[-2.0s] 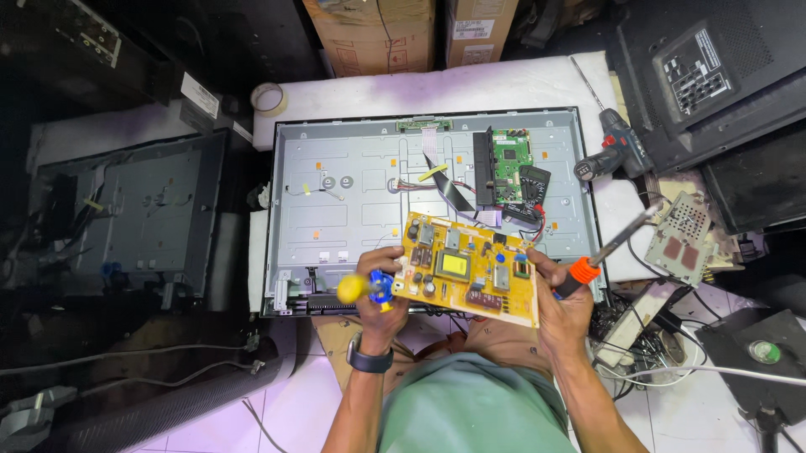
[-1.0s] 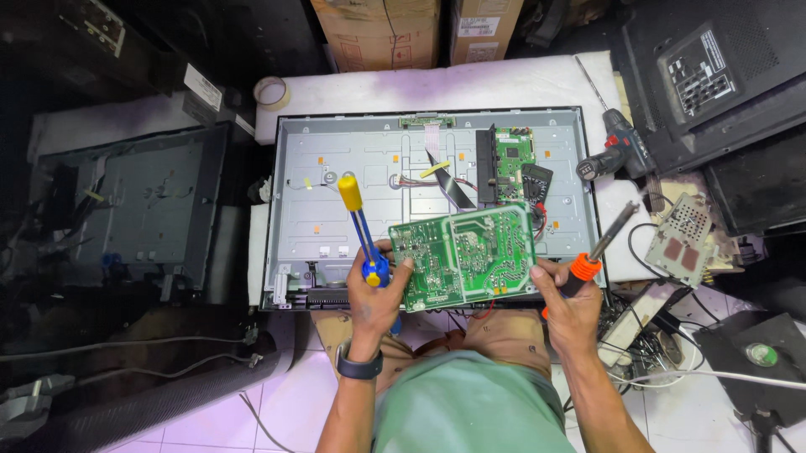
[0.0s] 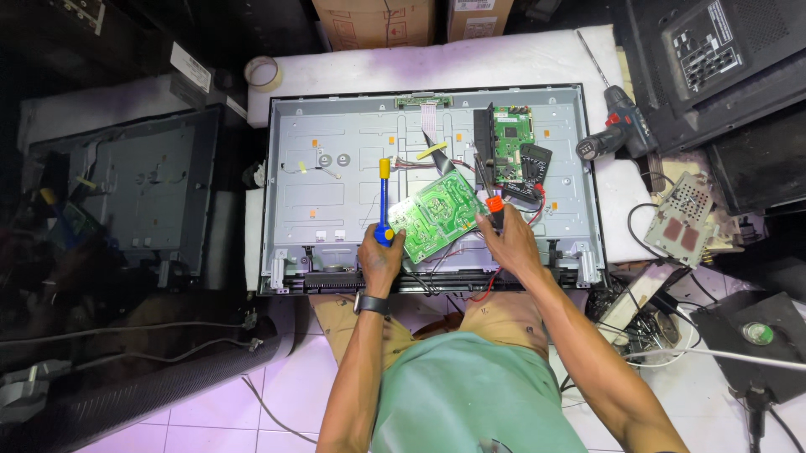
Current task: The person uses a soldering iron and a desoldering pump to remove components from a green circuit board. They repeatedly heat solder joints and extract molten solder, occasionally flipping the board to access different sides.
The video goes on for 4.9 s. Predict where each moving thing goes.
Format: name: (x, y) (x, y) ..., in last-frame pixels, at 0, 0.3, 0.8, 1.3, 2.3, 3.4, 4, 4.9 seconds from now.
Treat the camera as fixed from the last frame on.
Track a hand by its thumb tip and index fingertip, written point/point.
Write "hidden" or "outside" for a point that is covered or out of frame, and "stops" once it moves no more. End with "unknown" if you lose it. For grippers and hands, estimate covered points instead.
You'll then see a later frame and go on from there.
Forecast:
blue and yellow desoldering pump: (384, 232) (384, 236) (356, 227) (375, 220) stops
orange and black soldering iron: (495, 204) (481, 249) (471, 263) (466, 256) (471, 248) (473, 243) stops
left hand: (405, 234)/(390, 234) (400, 233)/(384, 228) (369, 224)/(362, 212) (394, 225)/(377, 204) (398, 230)/(382, 207) stops
right hand: (478, 219)/(496, 224) (481, 261)/(486, 264) (478, 275)/(483, 262) (472, 269)/(475, 256) (477, 259)/(480, 249) (480, 251)/(480, 242) stops

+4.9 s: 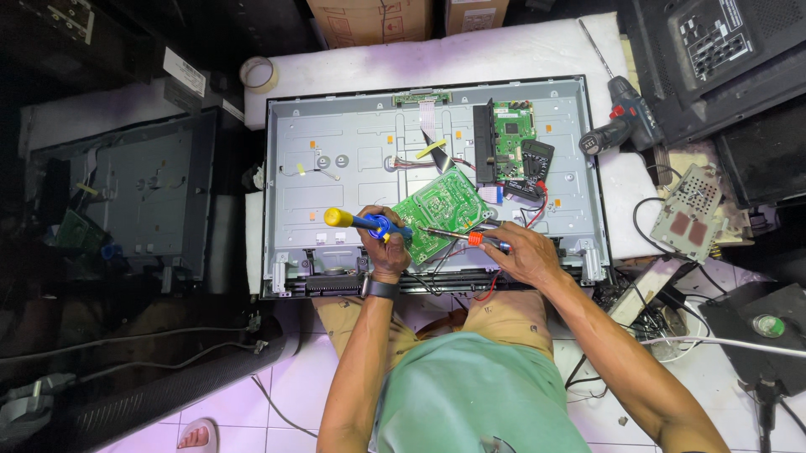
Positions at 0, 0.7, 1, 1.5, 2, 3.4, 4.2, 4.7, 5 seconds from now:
orange and black soldering iron: (476, 238) (475, 237) (476, 238) (473, 247) (472, 251) (456, 270) (442, 276) stops
right hand: (484, 246)/(485, 238) (485, 246)/(484, 237) (486, 248)/(485, 238) (483, 255)/(483, 246) (479, 261)/(482, 250) (460, 282)/(465, 278) (446, 284)/(453, 288) stops

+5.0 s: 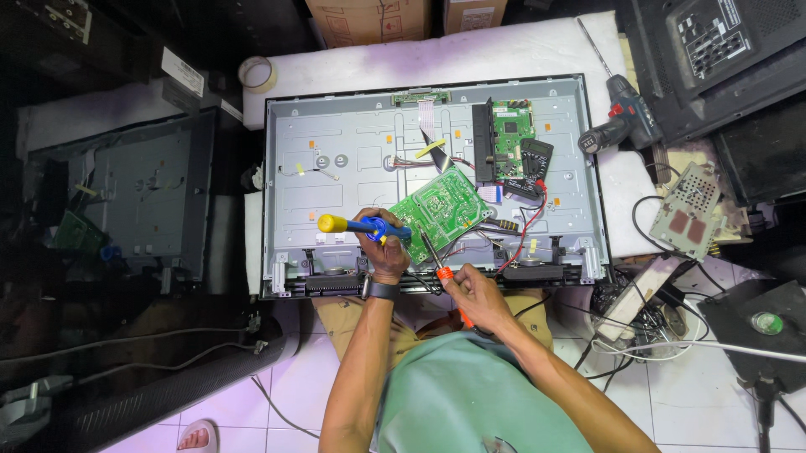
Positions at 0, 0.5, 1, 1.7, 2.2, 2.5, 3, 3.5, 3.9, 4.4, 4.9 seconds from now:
blue and yellow desoldering pump: (374, 228) (373, 227) (370, 227) (373, 216) (393, 224) (416, 247) (368, 253) (408, 222) (410, 219) (421, 274) (427, 301)
orange and black soldering iron: (445, 274) (442, 275) (442, 274) (443, 275) (446, 274) (478, 282) (481, 270) (483, 268) (485, 267) (490, 264) (498, 264)
left hand: (395, 239)/(379, 212) (394, 239)/(378, 211) (387, 237)/(372, 210) (390, 225)/(376, 200) (414, 233)/(402, 206) (443, 252)/(421, 227) (401, 247)/(379, 242) (422, 233)/(408, 219) (420, 228)/(409, 217) (438, 290)/(428, 272) (443, 315)/(428, 303)
right hand: (449, 283)/(457, 287) (445, 283)/(453, 288) (446, 281)/(453, 288) (446, 281)/(453, 288) (448, 278)/(452, 286) (480, 291)/(482, 299) (484, 279)/(488, 283) (482, 282)/(492, 281) (484, 281)/(492, 280) (487, 278)/(496, 279) (493, 275)/(501, 277)

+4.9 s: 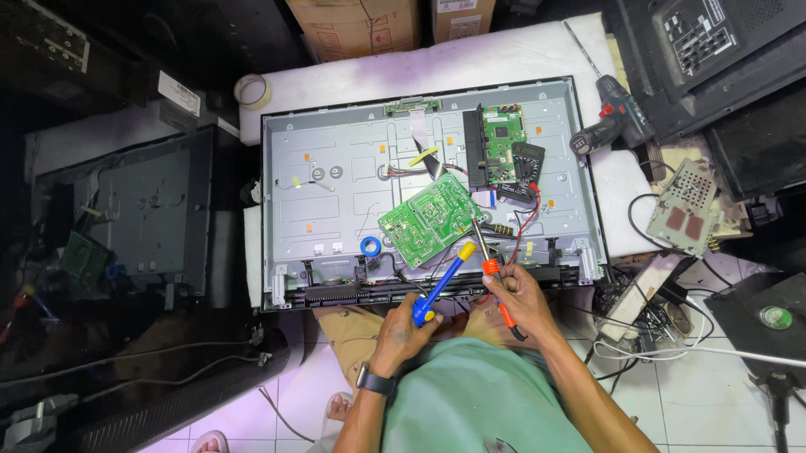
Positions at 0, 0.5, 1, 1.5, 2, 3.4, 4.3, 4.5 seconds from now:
green and yellow circuit board: (431, 220) (431, 222) (428, 222) (428, 227) (439, 282) (430, 256) (453, 253) (446, 243)
blue and yellow desoldering pump: (422, 308) (387, 253) (381, 242) (371, 246) (374, 275) (349, 260) (368, 253) (365, 253)
orange and black soldering iron: (491, 268) (486, 267) (484, 271) (478, 266) (459, 233) (467, 295) (489, 250) (479, 269)
left hand: (439, 321)/(424, 310) (408, 257)/(386, 245) (405, 242)/(394, 236) (397, 243)/(386, 235) (403, 284)/(396, 265) (378, 261)/(369, 247) (399, 256)/(392, 244) (396, 252)/(386, 241)
right hand: (487, 279)/(495, 281) (484, 281)/(494, 281) (482, 286)/(491, 285) (479, 282)/(488, 276) (441, 284)/(466, 234) (463, 330)/(465, 314) (472, 288)/(481, 263) (486, 284)/(478, 283)

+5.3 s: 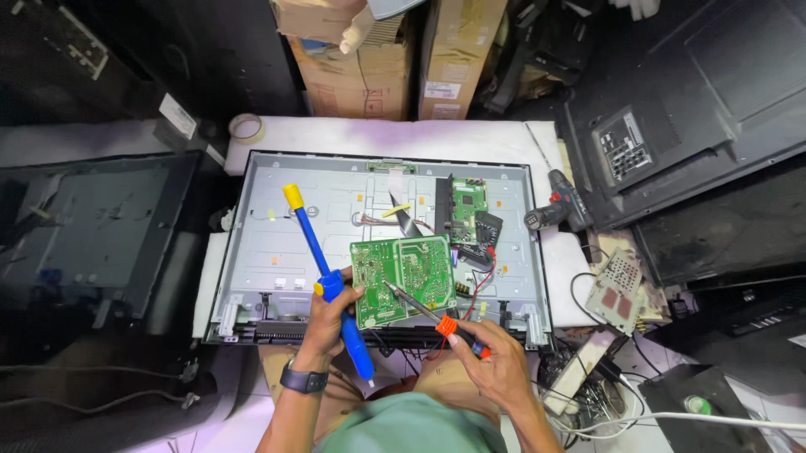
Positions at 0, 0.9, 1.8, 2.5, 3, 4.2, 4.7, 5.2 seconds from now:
green and yellow circuit board: (403, 282) (406, 288) (406, 292) (401, 268) (389, 259) (381, 268) stops
blue and yellow desoldering pump: (331, 284) (328, 279) (326, 262) (327, 267) (332, 286) (335, 296) (341, 303) (338, 305)
orange and black soldering iron: (447, 326) (460, 317) (462, 306) (446, 300) (426, 310) (416, 306) (413, 311) (401, 323)
left hand: (361, 288)/(354, 273) (357, 287)/(353, 272) (351, 278)/(353, 265) (357, 276)/(351, 266) (356, 282)/(344, 277) (357, 287)/(349, 283) (365, 298)/(356, 294) (361, 303)/(355, 302)
right hand: (453, 340)/(455, 323) (465, 334)/(468, 312) (473, 316)/(473, 304) (455, 313)/(458, 299) (429, 320)/(435, 317) (420, 316)/(426, 311) (418, 321)/(423, 315) (403, 334)/(411, 332)

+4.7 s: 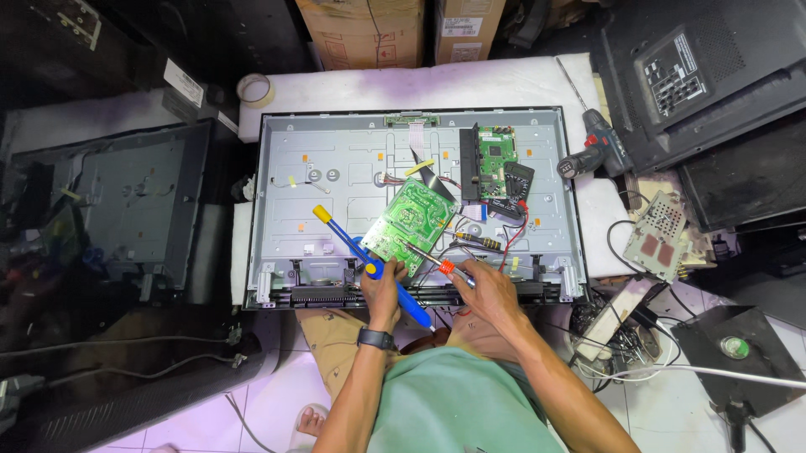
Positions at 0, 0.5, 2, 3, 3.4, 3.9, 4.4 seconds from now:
green and yellow circuit board: (409, 226) (406, 229) (406, 224) (421, 210) stops
blue and yellow desoldering pump: (373, 266) (371, 268) (342, 230) (355, 222) (405, 244) (411, 241) (402, 221)
orange and black soldering iron: (447, 268) (436, 282) (421, 252) (466, 241) (450, 233) (454, 228) (457, 274)
left hand: (397, 259)/(387, 255) (393, 265)/(387, 264) (363, 224)/(352, 218) (372, 219)/(363, 212) (425, 250)/(416, 238) (426, 246)/(417, 239) (415, 230)/(405, 222)
right hand: (454, 278)/(458, 271) (440, 293)/(447, 289) (409, 270)/(423, 264) (454, 257)/(468, 250) (434, 251)/(446, 243) (436, 246)/(448, 241) (463, 284)/(464, 290)

